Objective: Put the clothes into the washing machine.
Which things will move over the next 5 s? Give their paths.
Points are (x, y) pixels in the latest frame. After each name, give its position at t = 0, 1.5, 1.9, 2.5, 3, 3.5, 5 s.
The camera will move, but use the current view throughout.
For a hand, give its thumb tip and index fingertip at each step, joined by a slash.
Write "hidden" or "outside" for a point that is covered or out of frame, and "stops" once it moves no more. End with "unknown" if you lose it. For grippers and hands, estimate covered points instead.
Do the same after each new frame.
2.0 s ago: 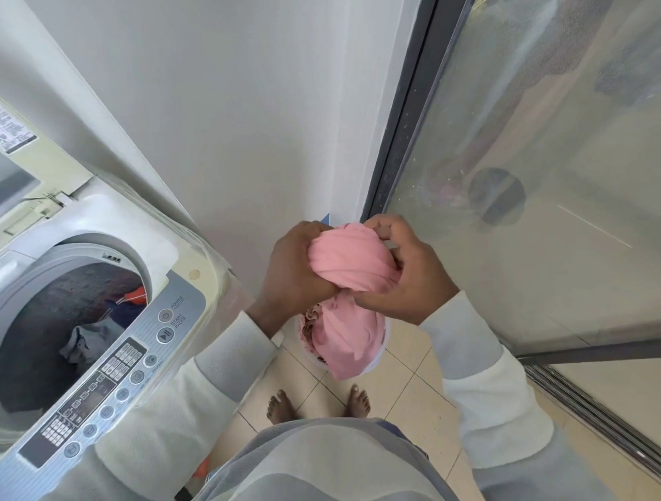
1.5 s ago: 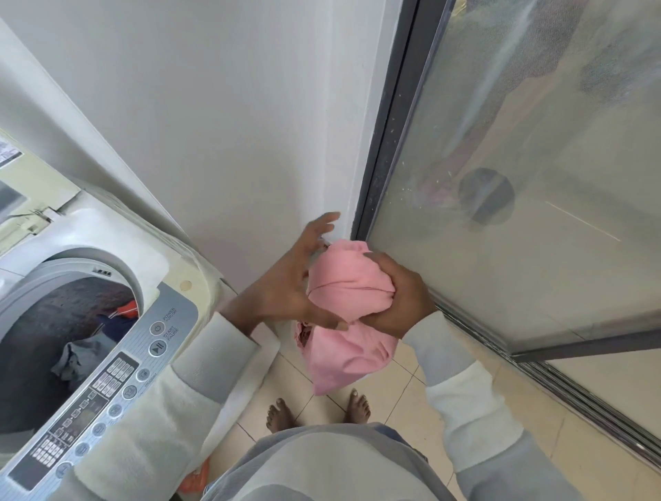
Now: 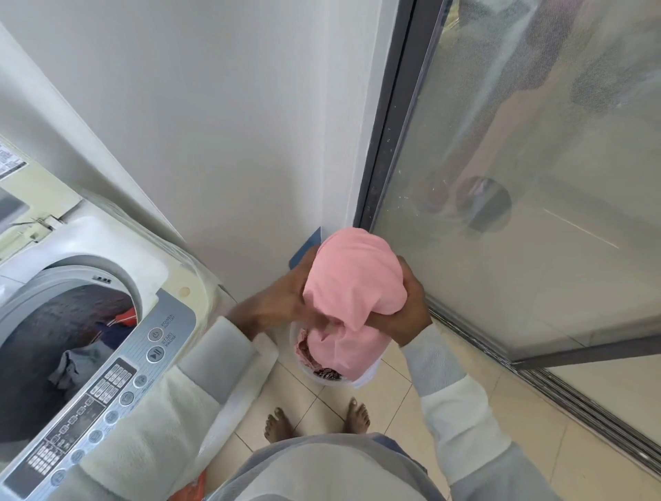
pink curtain with metal eyelets: (353, 294) (362, 264) (367, 292) (366, 273) (360, 288) (367, 283) (370, 274)
left hand: (334, 327)/(342, 251) (342, 265)/(320, 225) (367, 318)/(364, 201) (349, 281)/(334, 236) (354, 285)/(351, 240) (348, 309)/(350, 241) (369, 321)/(352, 224)
right hand: (345, 316)/(370, 260) (349, 303)/(377, 240) (367, 286)/(380, 232) (373, 294)/(394, 237) (357, 303)/(368, 224) (370, 298)/(398, 236) (367, 289)/(375, 226)

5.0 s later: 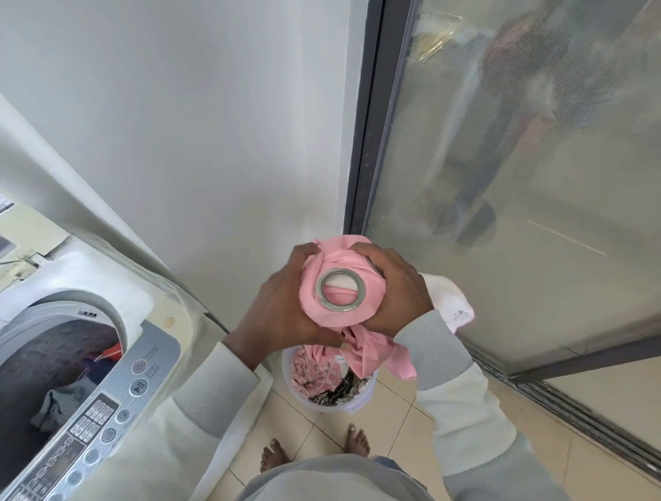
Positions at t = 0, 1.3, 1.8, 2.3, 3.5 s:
pink curtain with metal eyelets: (346, 294) (340, 277) (275, 273) (216, 269) (99, 368)
right hand: (341, 309)/(347, 248) (354, 301)/(360, 208) unknown

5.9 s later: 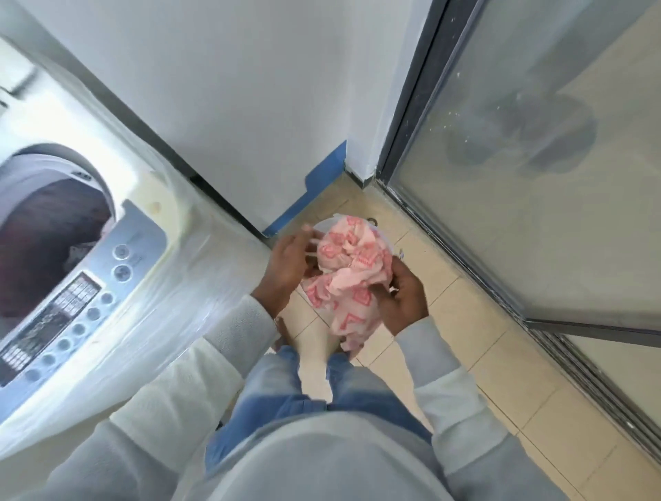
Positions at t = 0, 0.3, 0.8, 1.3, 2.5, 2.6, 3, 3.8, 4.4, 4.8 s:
pink diamond-patterned cloth: (349, 274) (360, 272) (374, 247) (372, 238) (373, 210) (386, 215) (374, 235) (373, 227) (247, 182) (106, 210)
left hand: (309, 228)/(325, 236) (376, 305)/(365, 229) (367, 254)/(383, 244) (379, 277)/(372, 220) (380, 267)/(377, 226) (393, 285)/(393, 234) (416, 320)/(405, 211) (369, 267)/(354, 197) (115, 211)/(143, 198) outside
right hand: (367, 279)/(364, 263) (357, 276)/(352, 260) (363, 284)/(396, 228) (368, 286)/(402, 206) (375, 293)/(416, 213) (381, 277)/(415, 223) (375, 287)/(381, 230) (381, 276)/(414, 217) (189, 197)/(204, 164) outside

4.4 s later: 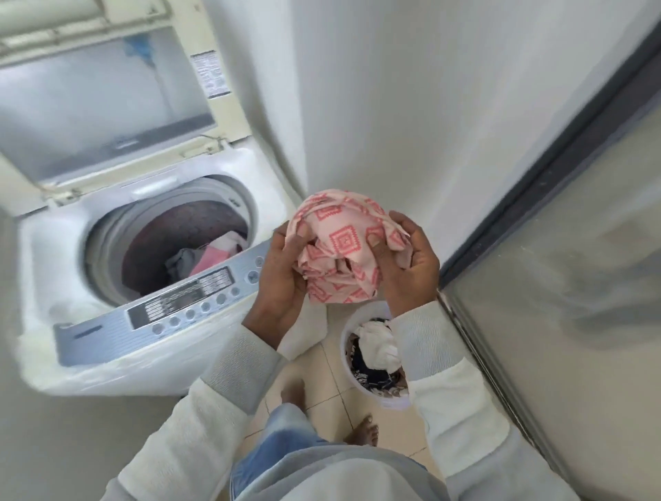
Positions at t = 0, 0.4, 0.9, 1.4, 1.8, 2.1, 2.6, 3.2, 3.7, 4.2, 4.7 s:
pink diamond-patterned cloth: (341, 246) (225, 231) (227, 267) (227, 267) hidden hidden hidden hidden hidden hidden hidden
white cloth: (379, 345) (379, 345) (379, 345) (379, 345) (379, 345) (379, 345) (379, 345) (380, 354) (404, 349) (416, 314) (420, 326)
left hand: (314, 231)/(316, 230) (91, 206)/(171, 220) (120, 231)/(140, 257) (232, 218)/(226, 211) (381, 296)/(377, 272) (382, 356)/(385, 330) (376, 370)/(377, 344) (390, 367)/(380, 334) (417, 337)/(420, 331) (455, 313)/(415, 313) (472, 280)/(462, 300)
right hand: (369, 238)/(382, 221) (198, 179)/(206, 207) (170, 204)/(183, 229) (242, 197)/(251, 196) (384, 304)/(395, 295) (398, 361)/(407, 350) (383, 364)/(389, 345) (403, 365)/(401, 359) (454, 332)/(465, 333) (424, 351)/(465, 317) (442, 349)/(451, 330)

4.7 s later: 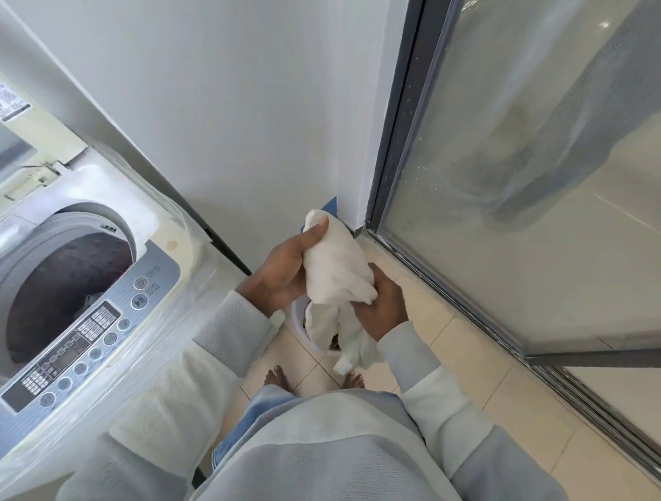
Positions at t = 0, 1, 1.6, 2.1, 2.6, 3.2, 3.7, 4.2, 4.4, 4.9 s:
white cloth: (337, 279) (368, 280) (376, 266) (378, 278) (384, 261) (378, 268) (379, 254) (241, 243) (147, 235) (14, 286)
left hand: (331, 221)/(343, 243) (361, 283)/(351, 223) (370, 280)/(377, 256) (379, 319)/(386, 236) (383, 293)/(382, 259) (370, 300)/(369, 236) (375, 295)/(365, 254) (215, 249)/(219, 242) (90, 239)/(110, 237) outside/(15, 301)
right hand: (347, 294)/(351, 274) (362, 289)/(385, 247) (364, 308)/(393, 222) (362, 313)/(372, 255) (372, 298)/(403, 232) (372, 300)/(389, 226) (373, 280)/(407, 236) (220, 266)/(222, 187) (125, 216)/(137, 174) outside/(51, 266)

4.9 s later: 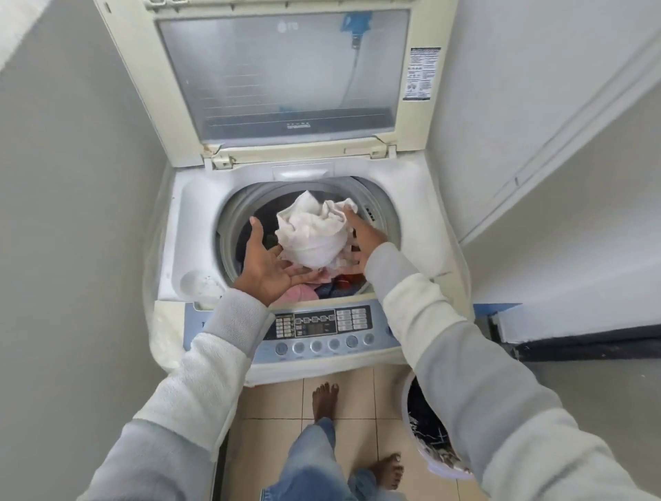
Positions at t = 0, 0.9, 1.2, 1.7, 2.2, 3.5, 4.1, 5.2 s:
black garment with white seams: (423, 413) (423, 413) (423, 413) (423, 413) (451, 394) outside outside outside
left hand: (258, 215)/(301, 240) (551, 332)/(531, 289) (507, 409)/(516, 379) (433, 418)/(436, 396) (445, 425)/(445, 393) outside outside outside
right hand: (339, 204)/(340, 232) (536, 328)/(555, 309) (515, 410)/(533, 397) (437, 419)/(447, 407) (447, 412)/(445, 410) outside outside outside

